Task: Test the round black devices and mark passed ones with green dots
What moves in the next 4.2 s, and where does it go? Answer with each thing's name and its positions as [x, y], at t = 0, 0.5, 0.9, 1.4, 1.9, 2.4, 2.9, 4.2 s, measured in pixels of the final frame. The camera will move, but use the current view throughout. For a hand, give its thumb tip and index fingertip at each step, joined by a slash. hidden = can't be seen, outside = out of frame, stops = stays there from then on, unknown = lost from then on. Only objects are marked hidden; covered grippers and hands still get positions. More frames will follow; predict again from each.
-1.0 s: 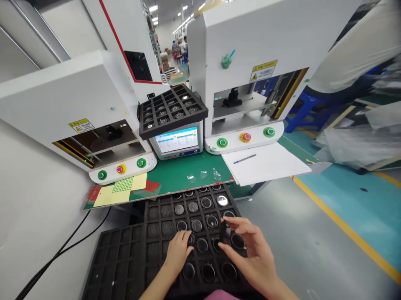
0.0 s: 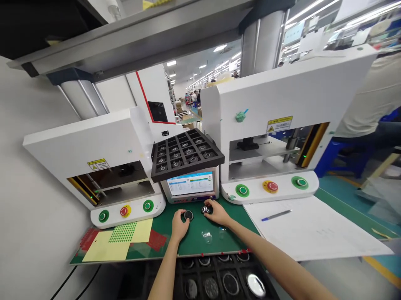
round black device: [187, 216] [188, 217] [188, 218] [190, 220] [191, 217] [191, 217] [191, 217] [135, 181]
round black device: hidden hidden hidden hidden [130, 181] [137, 190] [145, 199] [170, 235]
round black device: hidden [246, 156] [246, 156] [246, 156] [246, 156] [248, 152] hidden [281, 235]
left hand: [188, 214]/[186, 212] [190, 221]/[187, 214] [191, 223]/[188, 215] [192, 217]/[188, 215] [137, 185]/[135, 183] unknown
right hand: [202, 209]/[202, 204] [203, 215]/[203, 208] [205, 215]/[203, 211] [205, 216]/[204, 212] [230, 212]/[237, 214] [246, 150]/[248, 149] unknown

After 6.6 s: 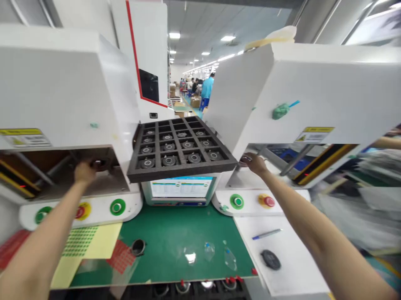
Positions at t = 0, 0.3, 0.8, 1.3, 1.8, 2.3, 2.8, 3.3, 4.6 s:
round black device: [138, 247] [136, 247] [136, 248] outside hidden hidden hidden outside [155, 272]
left hand: [92, 159]/[91, 164] [126, 244]/[132, 238] [137, 270]/[145, 254] unknown

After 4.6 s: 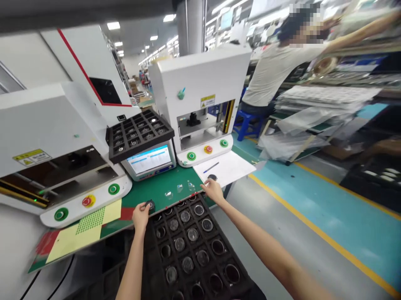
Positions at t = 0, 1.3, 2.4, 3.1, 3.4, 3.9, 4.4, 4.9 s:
round black device: [212, 178] [182, 224] [151, 218] [135, 258] [139, 259] [147, 245] [161, 237] [147, 259]
clear protective film: [180, 188] [180, 188] [180, 188] [180, 188] [178, 189] [161, 214] [159, 238] [147, 257]
left hand: [151, 199]/[149, 203] [186, 226]/[186, 223] [154, 217]/[153, 217] [139, 251]/[139, 256] [141, 252]/[144, 254] [150, 242]/[153, 246] [156, 239]/[168, 239] [149, 257]/[150, 260]
right hand: [202, 182]/[204, 181] [193, 222]/[194, 228] [197, 197]/[199, 202] [194, 189]/[196, 188] [175, 186]/[176, 183] [169, 212]/[169, 203] [167, 240]/[173, 231] [181, 228]/[188, 220]

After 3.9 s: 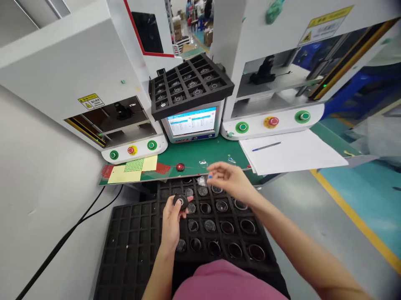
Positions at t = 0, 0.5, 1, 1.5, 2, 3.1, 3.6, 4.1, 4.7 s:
round black device: [180, 167] [180, 167] [180, 167] [180, 167] [180, 167] [207, 195] [188, 204] [195, 197] [195, 197]
round black device: [180, 202] [197, 202] [177, 211] [178, 228] [182, 231] stops
clear protective film: [202, 180] [199, 204] [178, 210] hidden hidden hidden hidden hidden hidden
clear protective film: [231, 160] [231, 160] [231, 160] [231, 160] [231, 160] [231, 160] [231, 159] [211, 204] [210, 209]
left hand: [183, 199]/[183, 202] [190, 200]/[200, 202] [178, 209]/[177, 210] [181, 230]/[182, 230] [177, 217]/[182, 216] [211, 200]/[205, 187] [192, 203]/[190, 205] [200, 196]/[199, 193] [200, 195]/[201, 193]
right hand: [205, 178]/[205, 170] [202, 204]/[208, 198] [215, 197]/[224, 192] [214, 208]/[220, 206] [218, 204]/[224, 204] [208, 194]/[205, 193] [225, 147]/[225, 146] [213, 194]/[220, 190] [214, 202]/[223, 201]

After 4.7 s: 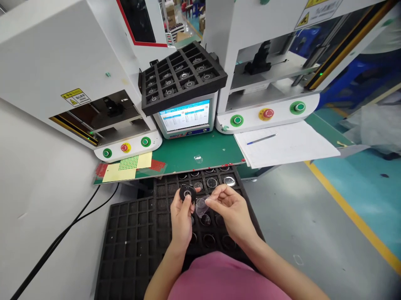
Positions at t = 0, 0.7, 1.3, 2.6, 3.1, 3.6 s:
round black device: [187, 194] [194, 197] [173, 204] [181, 208] stops
clear protective film: [201, 207] [195, 198] hidden hidden hidden hidden
black foam tray with devices: [205, 213] [205, 213] [205, 213] [215, 216] stops
empty black foam tray: [127, 247] [127, 247] [127, 247] [118, 272] outside outside
left hand: [191, 193]/[193, 190] [194, 196]/[199, 191] [171, 206]/[173, 204] [161, 248]/[157, 244] [164, 280]/[160, 276] [166, 290]/[161, 285]
right hand: [204, 200]/[214, 198] [199, 197]/[210, 197] [210, 209]/[213, 208] [245, 211]/[252, 204] [246, 213]/[256, 209] [245, 212]/[255, 207]

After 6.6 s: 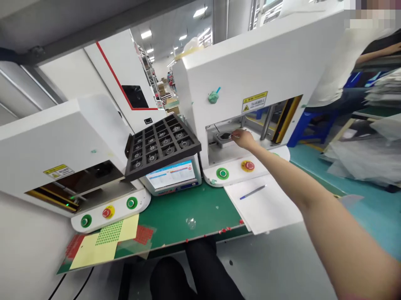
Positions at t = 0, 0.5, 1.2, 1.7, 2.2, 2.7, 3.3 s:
round black device: [226, 136] [224, 134] [249, 288] outside outside outside outside
right hand: [228, 134]/[228, 133] [222, 128]/[221, 129] outside/[239, 259] outside outside outside outside

